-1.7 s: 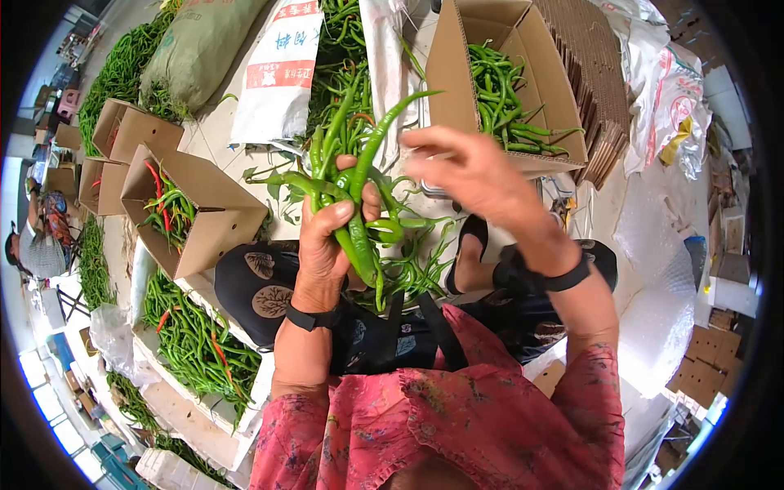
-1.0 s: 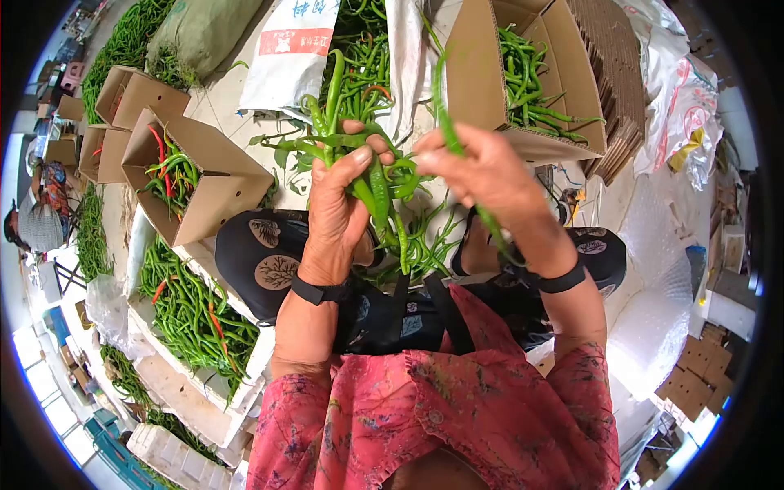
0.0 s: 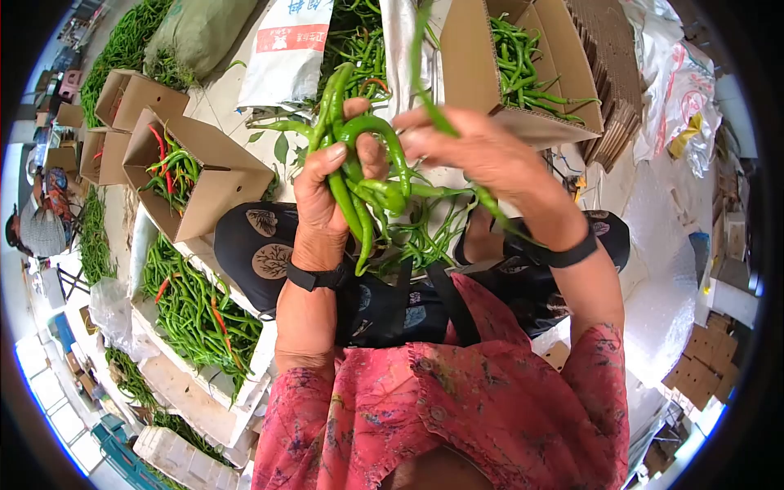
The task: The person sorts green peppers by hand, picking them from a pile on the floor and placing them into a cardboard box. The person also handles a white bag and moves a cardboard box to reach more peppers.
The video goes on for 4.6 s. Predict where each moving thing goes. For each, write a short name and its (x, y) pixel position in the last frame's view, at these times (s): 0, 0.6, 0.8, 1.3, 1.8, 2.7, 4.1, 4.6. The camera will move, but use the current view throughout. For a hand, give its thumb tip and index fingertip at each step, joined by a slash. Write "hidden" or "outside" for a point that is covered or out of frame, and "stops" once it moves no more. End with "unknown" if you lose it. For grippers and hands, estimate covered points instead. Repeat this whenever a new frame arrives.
bunch of green peppers: (347, 165) (363, 163) (362, 165) (361, 169) (371, 132) (360, 157) (349, 155) (411, 130)
long green pepper: (450, 132) (453, 152) (469, 147) (553, 78) hidden hidden hidden hidden
curved green pepper: (382, 130) (394, 127) (431, 125) (524, 41) hidden hidden hidden hidden
long green pepper: hidden hidden hidden (363, 200) (387, 173) (446, 111) hidden hidden
left hand: (332, 148)/(359, 102) (365, 130)/(371, 115) (366, 133)/(364, 116) (351, 126)/(370, 106) (382, 126)/(393, 112) (346, 129)/(351, 95) (325, 120)/(355, 90) (284, 140)/(290, 109)
right hand: (417, 128)/(407, 123) (441, 110)/(427, 119) (458, 106)/(438, 109) (542, 25)/(526, 27) (388, 182)/(391, 166) (454, 128)/(429, 127) (408, 199)/(412, 171) (424, 146)/(403, 144)

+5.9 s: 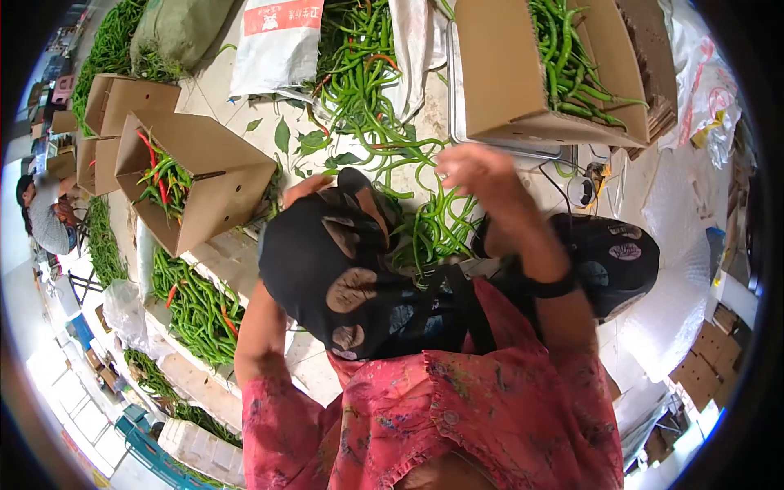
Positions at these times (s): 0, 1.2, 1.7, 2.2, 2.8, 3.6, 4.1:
reddish green pepper: (382, 60) (382, 52) (253, 60) hidden hidden hidden hidden
handful of long green peppers: hidden hidden hidden (363, 85) (369, 78) (339, 52) (340, 22)
left hand: (328, 192)/(328, 186) (374, 63)/(373, 54) (245, 56)/(248, 52) (196, 133)/(193, 114) (367, 70)/(347, 78) (343, 71)/(345, 63) (337, 67)/(330, 31)
right hand: (459, 167)/(447, 161) (421, 170)/(417, 173) (417, 161)/(412, 163) (413, 143)/(410, 141) (380, 75)/(383, 76) (361, 98)/(361, 97) (381, 52)/(383, 45)

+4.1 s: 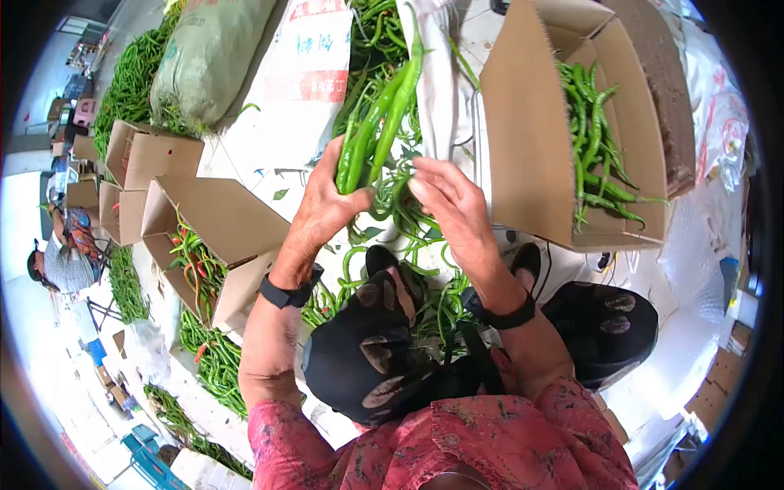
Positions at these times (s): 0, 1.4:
handful of long green peppers: (371, 135) (362, 420)
few straight green peppers: (398, 104) (638, 167)
left hand: (371, 193)/(361, 143) (314, 428)/(316, 358)
right hand: (416, 182)/(417, 165) (677, 127)/(645, 105)

